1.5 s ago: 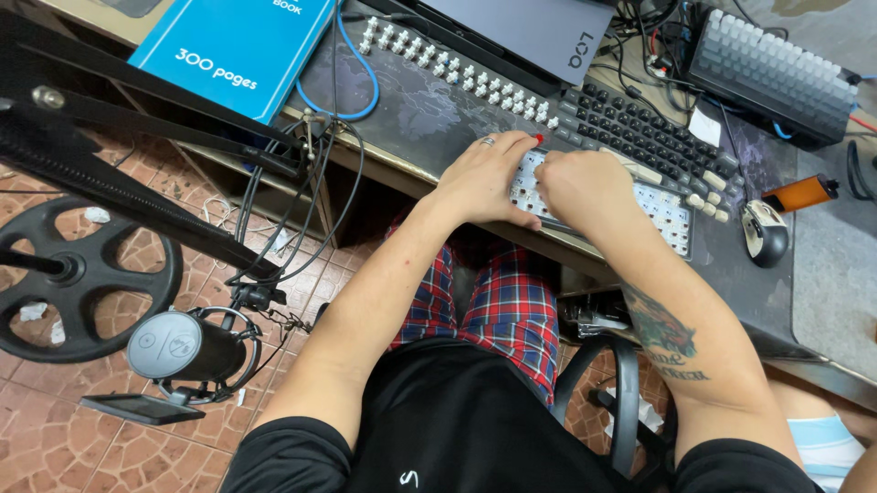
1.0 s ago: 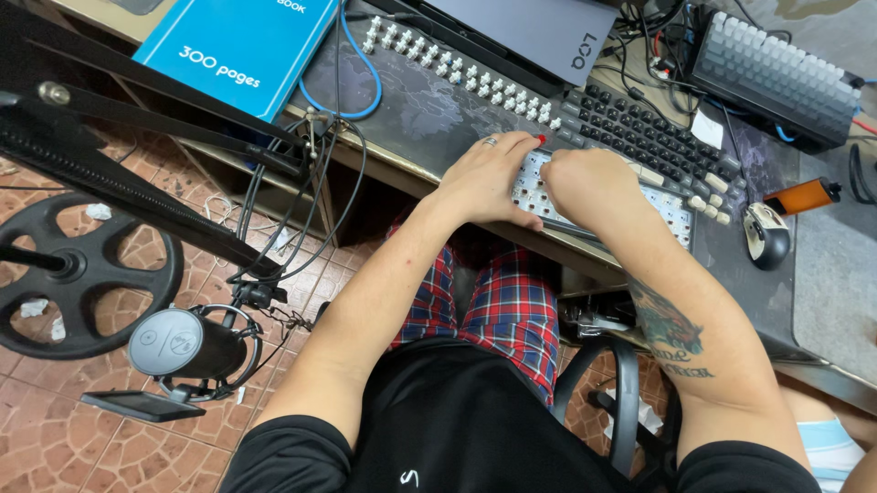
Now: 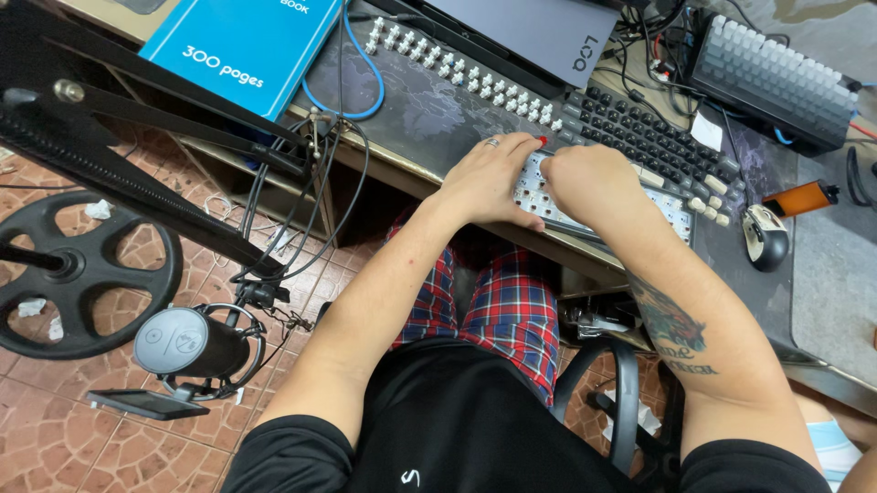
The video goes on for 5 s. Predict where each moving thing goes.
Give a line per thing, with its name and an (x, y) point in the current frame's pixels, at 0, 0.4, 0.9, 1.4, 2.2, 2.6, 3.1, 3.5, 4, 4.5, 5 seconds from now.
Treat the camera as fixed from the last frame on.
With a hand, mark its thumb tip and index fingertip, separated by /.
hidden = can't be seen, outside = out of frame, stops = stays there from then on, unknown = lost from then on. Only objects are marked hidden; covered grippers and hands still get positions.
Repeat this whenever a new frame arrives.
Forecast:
left hand: (536, 230)/(535, 138) (537, 231)/(536, 138) (536, 230)/(536, 137) (536, 231)/(536, 138) (538, 232)/(538, 138) (537, 232)/(537, 139) (536, 232)/(537, 138) (535, 232)/(535, 140) (534, 232)/(534, 139) (548, 178)/(549, 149) (537, 155)/(542, 141)
right hand: (547, 191)/(556, 180) (559, 188)/(558, 183) (556, 187)/(559, 183) (553, 186)/(559, 183) (554, 188)/(560, 184) (553, 190)/(565, 187) (553, 189)/(561, 184) (552, 188)/(561, 185) (560, 177)/(572, 175) (571, 174)/(575, 164) (556, 167)/(559, 154)

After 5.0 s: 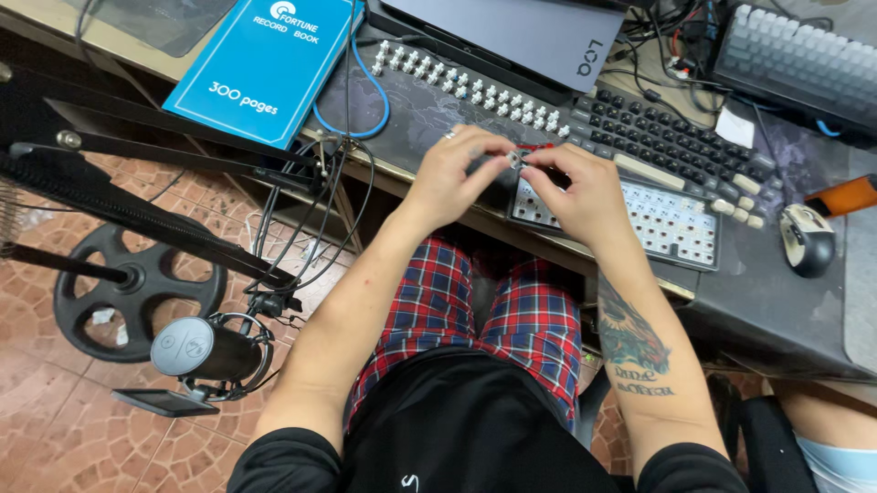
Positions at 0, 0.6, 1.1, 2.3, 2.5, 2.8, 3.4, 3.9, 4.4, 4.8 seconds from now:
black-handled metal switch puller: (550, 173) (519, 164) (512, 188) (508, 191) (507, 190) (507, 192) (508, 192) (509, 191) (629, 196) (591, 201)
small white keyboard switch: (517, 159) hidden hidden hidden hidden hidden hidden hidden (382, 80) (382, 80)
left hand: (504, 163)/(507, 149) (413, 54)/(409, 47) (387, 68)/(389, 68) (381, 72)/(390, 65) (381, 71)/(389, 66) (383, 83)/(389, 60) (384, 76)/(390, 75) (397, 81)/(393, 61) (548, 229)/(554, 165) (542, 236)/(540, 154)
right hand: (527, 173)/(531, 160) (493, 161)/(494, 149) (491, 188)/(489, 176) (485, 194)/(482, 183) (485, 194)/(483, 183) (484, 195)/(482, 184) (485, 196)/(483, 185) (489, 195)/(487, 182) (606, 197)/(606, 184) (584, 206)/(586, 198)

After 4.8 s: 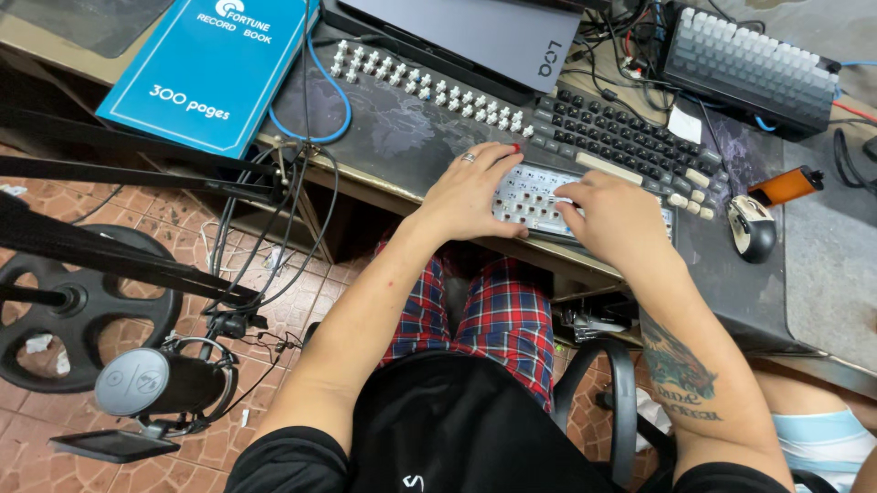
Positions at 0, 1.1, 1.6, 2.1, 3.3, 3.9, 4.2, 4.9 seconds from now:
black-handled metal switch puller: (567, 201) (551, 195) (547, 194) hidden hidden hidden hidden hidden
left hand: (520, 236)/(516, 155) (522, 236)/(519, 155) (523, 238)/(519, 156) (524, 237)/(525, 176) (523, 238)/(520, 183) stops
right hand: (560, 207)/(562, 198) (548, 203)/(552, 195) (550, 204)/(550, 197) (543, 198)/(553, 198) stops

